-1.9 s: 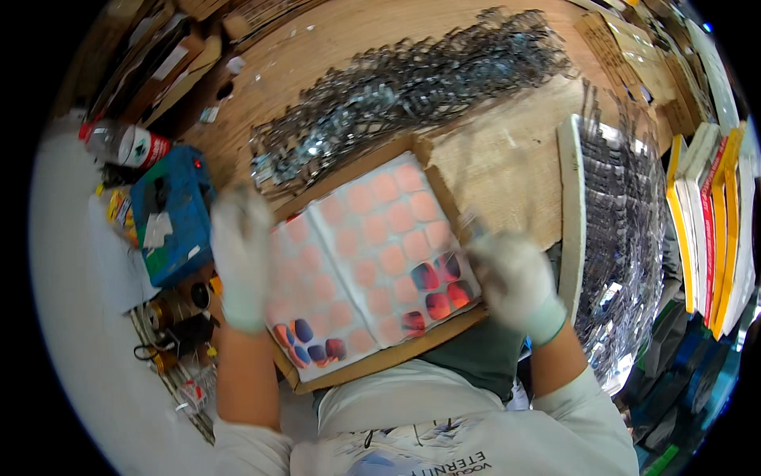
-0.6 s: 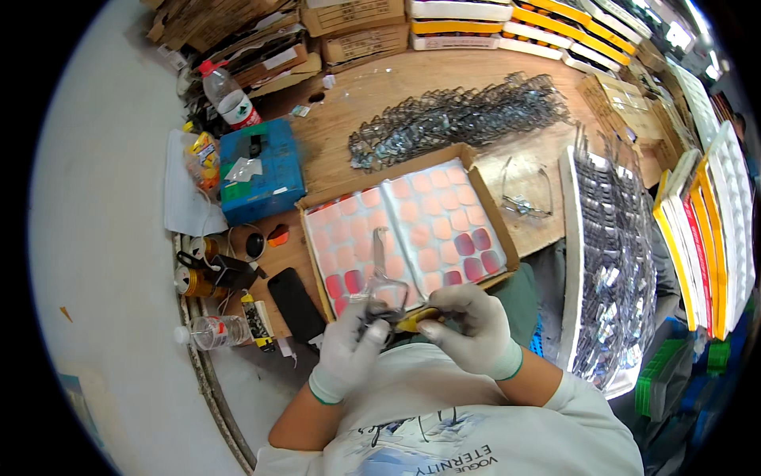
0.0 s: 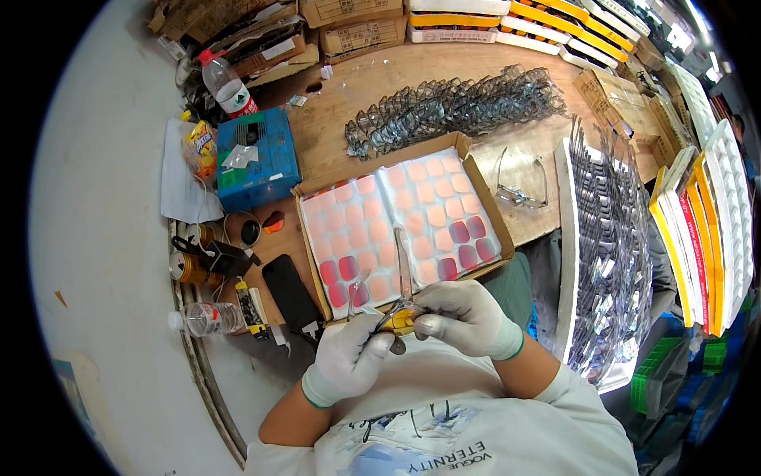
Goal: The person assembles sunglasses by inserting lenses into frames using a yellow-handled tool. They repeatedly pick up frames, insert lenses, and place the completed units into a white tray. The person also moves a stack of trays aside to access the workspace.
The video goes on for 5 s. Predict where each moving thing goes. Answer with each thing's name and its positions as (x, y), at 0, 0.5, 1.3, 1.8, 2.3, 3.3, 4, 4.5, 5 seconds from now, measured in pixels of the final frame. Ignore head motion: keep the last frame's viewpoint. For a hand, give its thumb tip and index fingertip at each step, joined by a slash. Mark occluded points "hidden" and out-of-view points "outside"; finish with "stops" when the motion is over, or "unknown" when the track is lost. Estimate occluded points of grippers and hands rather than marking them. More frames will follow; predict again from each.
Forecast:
translucent gray sunglasses: (392, 314) (423, 327) (483, 330) (530, 272) (470, 288) (455, 322) (456, 316) (452, 309) (456, 271)
pink-orange mirrored lens: (401, 319) (423, 333) (495, 312) (528, 301) (485, 312) hidden hidden hidden hidden
pink-orange mirrored lens: (447, 269) (447, 269) (447, 269) (440, 273) (454, 293) (452, 331) (455, 325) (449, 315) hidden
left hand: (390, 335)/(395, 322) (408, 343)/(411, 333) (472, 342)/(466, 333) (441, 277)/(433, 268) (454, 303)/(435, 277) (449, 338)/(444, 328) (456, 338)/(439, 330) (446, 327)/(437, 318) (439, 286)/(441, 267)
right hand: (418, 325)/(412, 319) (442, 346)/(438, 331) (495, 316)/(506, 283) (526, 311)/(543, 250) (475, 312)/(465, 282) (473, 336)/(463, 330) (469, 328)/(463, 331) (461, 324)/(468, 321) (481, 286)/(467, 265)

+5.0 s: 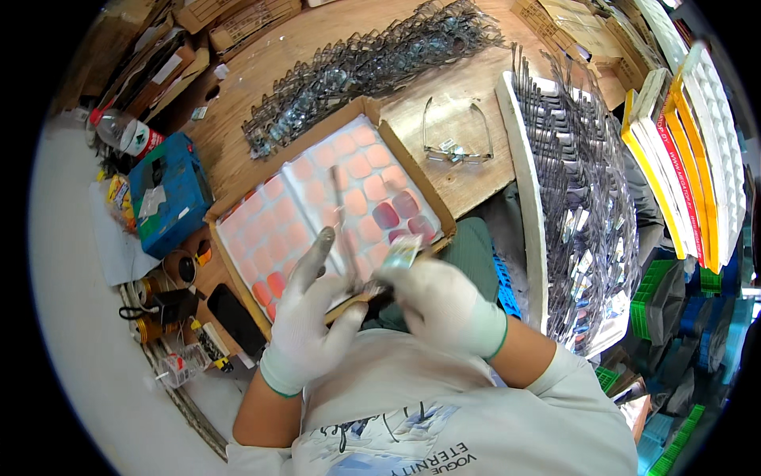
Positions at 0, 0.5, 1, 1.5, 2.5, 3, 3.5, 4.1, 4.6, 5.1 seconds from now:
translucent gray sunglasses: (375, 280) (462, 149) stops
translucent gray sunglasses: hidden (261, 151) (246, 161) (187, 178) (313, 316) (324, 326) (319, 340) (326, 381) (357, 359) (428, 286)
pink-orange mirrored lens: (276, 284) (276, 284) (276, 284) (269, 288) (382, 333) (327, 343) (322, 351) (325, 397) (363, 370) (453, 296)
left hand: (354, 306)/(351, 284) (253, 146)/(252, 164) (243, 145)/(244, 149) (206, 192)/(192, 169) (310, 340)/(318, 323) (322, 343)/(333, 325) (315, 359)/(323, 344) (319, 389)/(322, 379) (350, 375)/(342, 371) (380, 195)/(371, 200)
right hand: (410, 292)/(386, 271) (468, 171)/(457, 145) (291, 308)/(288, 302) (287, 302)/(280, 290) (376, 333)/(366, 306) (347, 330)/(347, 311) (342, 338)/(343, 333) (354, 399)/(345, 379) (377, 372)/(383, 358) (457, 325)/(464, 234)

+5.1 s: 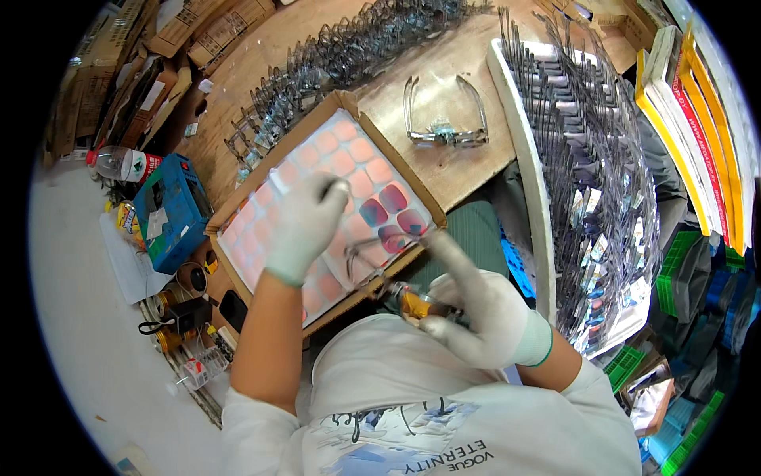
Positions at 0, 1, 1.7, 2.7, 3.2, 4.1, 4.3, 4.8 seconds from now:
translucent gray sunglasses: (447, 138) (447, 138) (447, 138) (447, 138) (447, 138) (437, 298) (460, 287) (575, 265)
translucent gray sunglasses: (447, 131) (447, 131) (447, 131) (447, 131) (447, 131) (417, 305) (440, 292) (564, 274)
translucent gray sunglasses: (398, 292) (334, 346) (325, 348) (394, 233) (449, 128) (397, 312) (424, 304) (573, 299)
pink-orange mirrored lens: (416, 306) (356, 382) hidden hidden hidden hidden hidden hidden
pink-orange mirrored lens: (373, 212) (320, 357) (329, 358) hidden hidden hidden hidden hidden
left hand: (357, 194)/(352, 199) (304, 359)/(302, 332) (318, 368)/(319, 354) (308, 315)/(298, 291) (321, 291)/(318, 270) (379, 329)/(390, 302) (389, 303)/(393, 285) (415, 281)/(419, 257)
right hand: (434, 330)/(434, 234) (342, 372)/(330, 356) (346, 367)/(342, 360) (403, 262)/(382, 245) (456, 148)/(447, 134) (409, 337)/(386, 304) (432, 327)/(405, 269) (572, 300)/(582, 269)

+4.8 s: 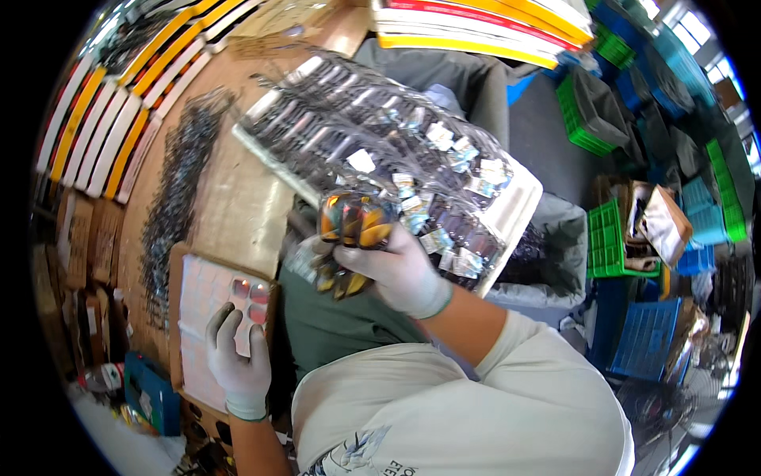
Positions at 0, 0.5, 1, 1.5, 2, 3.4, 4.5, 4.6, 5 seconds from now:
white foam tray full of sunglasses: (392, 167) (392, 167) (392, 167) (398, 180) (395, 171) (91, 67) hidden hidden hidden
translucent gray sunglasses: (354, 226) (504, 205) hidden hidden hidden hidden hidden hidden hidden
translucent gray sunglasses: (351, 240) (501, 199) hidden hidden hidden hidden hidden hidden hidden
translucent gray sunglasses: (345, 256) (500, 194) hidden hidden hidden hidden hidden hidden hidden
left hand: (253, 328)/(238, 312) (324, 310)/(317, 294) (334, 305)/(327, 293) (302, 256)/(296, 244) (343, 230)/(347, 220) unknown
right hand: (343, 257)/(329, 229) (520, 219)/(511, 212) (520, 222)/(501, 212) (547, 204)/(544, 201) (535, 226)/(517, 208) (133, 4)/(127, 6) unknown

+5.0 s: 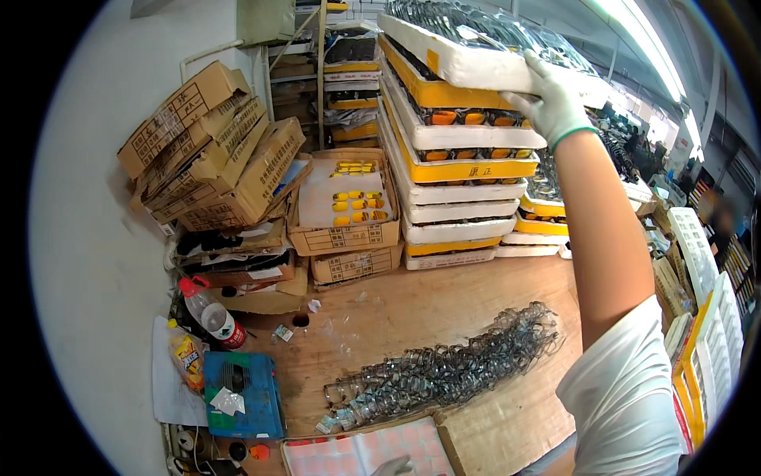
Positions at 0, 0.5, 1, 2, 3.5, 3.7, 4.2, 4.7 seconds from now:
white foam tray full of sunglasses: (490, 54) (464, 41) (486, 43) (490, 44) (512, 58) stops
empty white foam tray: (725, 345) (725, 345) (725, 345) (725, 345) (729, 365) (724, 363) (723, 361) (710, 370)
left hand: outside/(407, 456) outside/(373, 474) outside/(368, 472) outside/(363, 472) outside outside outside outside
right hand: (508, 58)/(513, 62) (479, 57)/(490, 40) (465, 61)/(502, 43) (431, 54)/(449, 34) (699, 400)/(717, 376) (701, 400)/(713, 393) (715, 385)/(715, 383) (705, 388)/(713, 380)

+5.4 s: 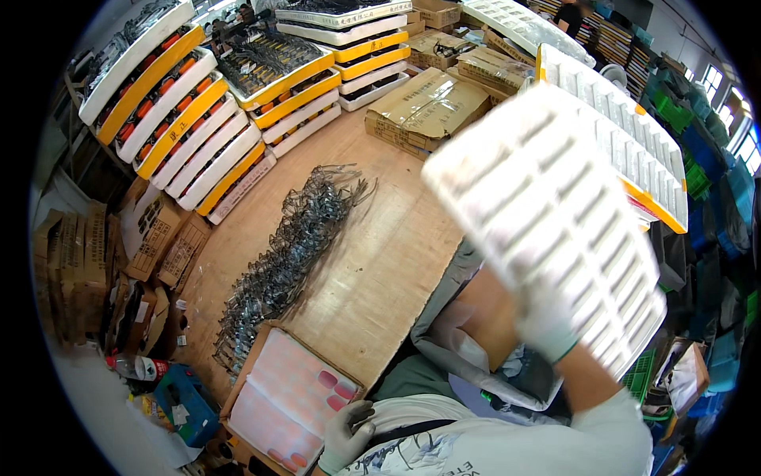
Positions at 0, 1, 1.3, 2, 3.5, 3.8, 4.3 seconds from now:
empty white foam tray: (549, 226) (487, 313) stops
left hand: (372, 425)/(365, 403) (325, 460)/(318, 457) (302, 467)/(273, 462) (314, 473)/(286, 472) (207, 364)/(200, 363) (225, 375)/(214, 375) (228, 354)/(222, 349)
right hand: (527, 304)/(530, 284) (377, 358)/(379, 346) (357, 356)/(368, 349) (295, 454)/(287, 443) (378, 344)/(383, 340) (373, 341)/(378, 336) (371, 342)/(377, 336)

